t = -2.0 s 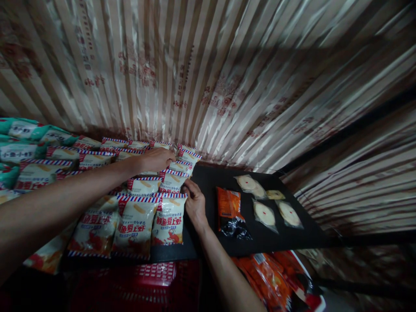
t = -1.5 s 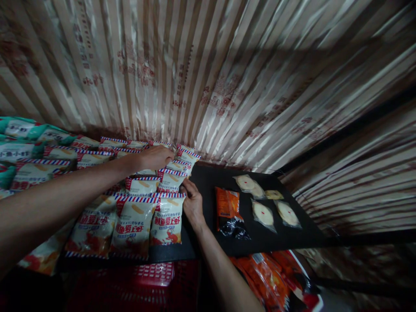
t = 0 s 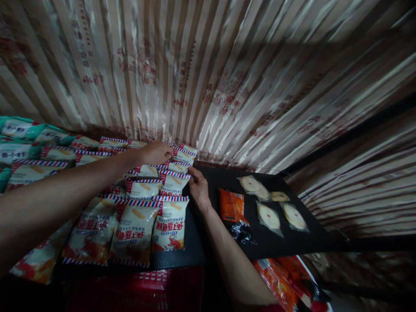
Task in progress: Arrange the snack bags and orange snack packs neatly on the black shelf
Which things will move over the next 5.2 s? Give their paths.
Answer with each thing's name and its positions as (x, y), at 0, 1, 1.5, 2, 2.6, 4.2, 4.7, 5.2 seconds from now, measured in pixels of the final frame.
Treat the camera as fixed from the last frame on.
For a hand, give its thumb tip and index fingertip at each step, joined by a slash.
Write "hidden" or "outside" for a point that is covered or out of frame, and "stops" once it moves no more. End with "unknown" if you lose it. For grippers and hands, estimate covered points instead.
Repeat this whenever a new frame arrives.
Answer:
right hand: (189, 177)/(186, 169) (187, 175)/(185, 168) (187, 173)/(185, 167) (199, 167)/(198, 160) (189, 165)/(189, 157) (182, 166)/(183, 154) unknown

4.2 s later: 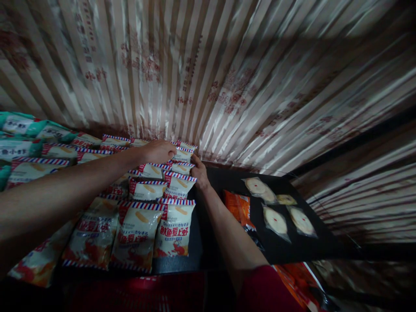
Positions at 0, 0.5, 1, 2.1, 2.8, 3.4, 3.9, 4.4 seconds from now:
left hand: (172, 153)/(175, 158) (172, 153)/(174, 158) (172, 154)/(173, 160) (180, 183)/(185, 184) (176, 230)/(187, 216) (165, 239)/(183, 225) (178, 284)/(188, 257) outside

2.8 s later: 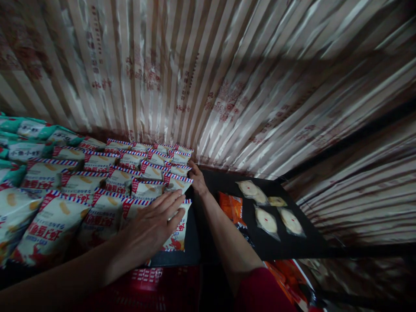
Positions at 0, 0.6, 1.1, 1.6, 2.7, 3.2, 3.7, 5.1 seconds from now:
orange and black snack pack: (235, 214) (235, 214) (235, 214) (235, 214) (235, 214) (235, 214) (235, 214) (225, 221)
left hand: (174, 224)/(184, 211) (164, 232)/(180, 219) (175, 272)/(184, 248) outside (144, 271)/(146, 275) (144, 291)/(146, 292) unknown
right hand: (187, 171)/(188, 161) (184, 168)/(185, 157) (182, 179)/(181, 170) (202, 198)/(200, 188) (180, 241)/(182, 224) (182, 246)/(186, 225) (205, 245)/(206, 227) (235, 241)/(237, 226)

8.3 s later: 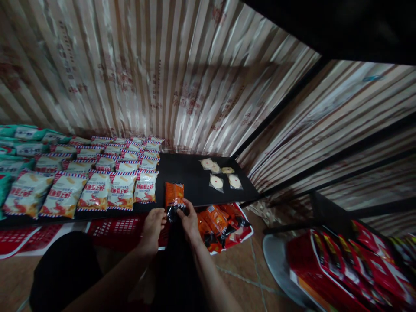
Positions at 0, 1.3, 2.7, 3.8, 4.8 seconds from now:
orange and black snack pack: (174, 199) (174, 214) (173, 209) (179, 210) (185, 209)
left hand: (164, 209)/(165, 211) (166, 216)/(164, 213) (161, 204)/(156, 200) (170, 201)/(163, 197) (173, 203)/(169, 205)
right hand: (179, 209)/(182, 199) (183, 210)/(181, 209) (196, 216)/(194, 213) (189, 216)/(191, 214) (188, 220)/(196, 215)

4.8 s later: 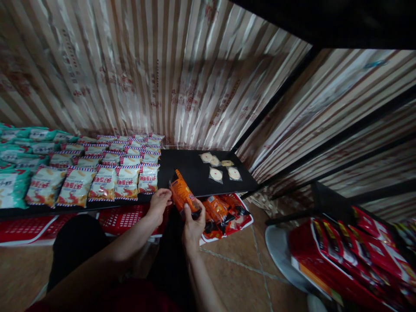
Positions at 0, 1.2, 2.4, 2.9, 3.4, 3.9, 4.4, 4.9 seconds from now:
orange and black snack pack: (185, 196) (170, 199) (167, 201) (171, 202) (175, 199) (181, 196) (175, 192) (180, 183)
left hand: (173, 191)/(170, 193) (168, 185)/(169, 186) (166, 185)/(167, 187) (171, 188)/(171, 189) (174, 186)/(174, 189) (181, 183)/(180, 185) (176, 174)/(172, 178) (181, 178)/(176, 178)
right hand: (188, 205)/(195, 201) (179, 225)/(168, 209) (179, 209)/(182, 198) (178, 207)/(180, 200) (183, 205)/(185, 198) (189, 201)/(189, 195) (181, 198)/(181, 192) (185, 189)/(185, 186)

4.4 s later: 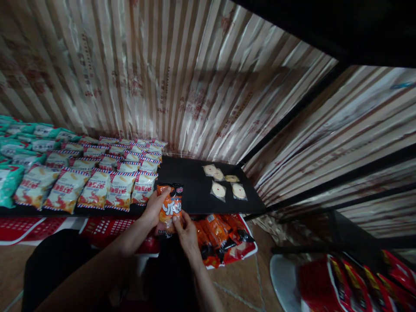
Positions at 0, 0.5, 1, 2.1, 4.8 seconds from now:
orange and black snack pack: (169, 209) (176, 198) (179, 188) (178, 169) hidden
left hand: (172, 188)/(168, 191) (177, 193)/(172, 192) (176, 195)/(173, 188) (173, 183)/(172, 175) (162, 214)/(173, 198)
right hand: (174, 217)/(176, 209) (180, 206)/(182, 202) (182, 195)/(183, 192) (181, 178)/(185, 172) unknown

